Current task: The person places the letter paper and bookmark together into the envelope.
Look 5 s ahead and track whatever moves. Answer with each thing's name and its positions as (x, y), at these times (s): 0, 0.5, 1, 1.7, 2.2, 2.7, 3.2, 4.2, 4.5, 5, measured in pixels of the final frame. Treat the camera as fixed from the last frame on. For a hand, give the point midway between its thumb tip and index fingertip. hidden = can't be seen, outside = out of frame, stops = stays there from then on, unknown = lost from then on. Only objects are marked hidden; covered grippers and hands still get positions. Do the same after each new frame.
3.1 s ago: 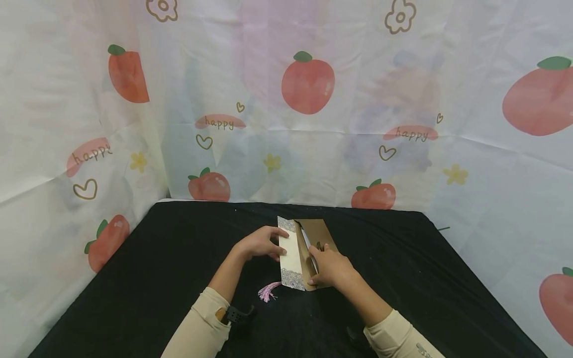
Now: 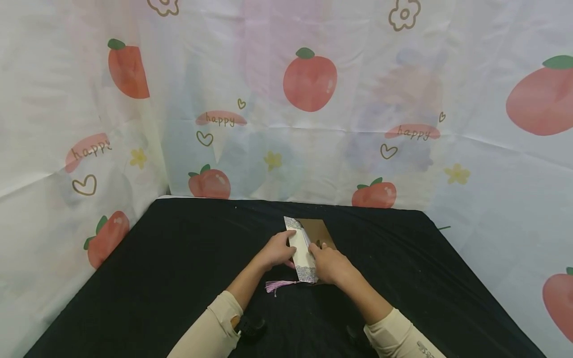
left hand: (307, 240) (307, 242) (310, 241) (310, 246) (312, 248) (311, 248) (310, 247) (313, 249) stops

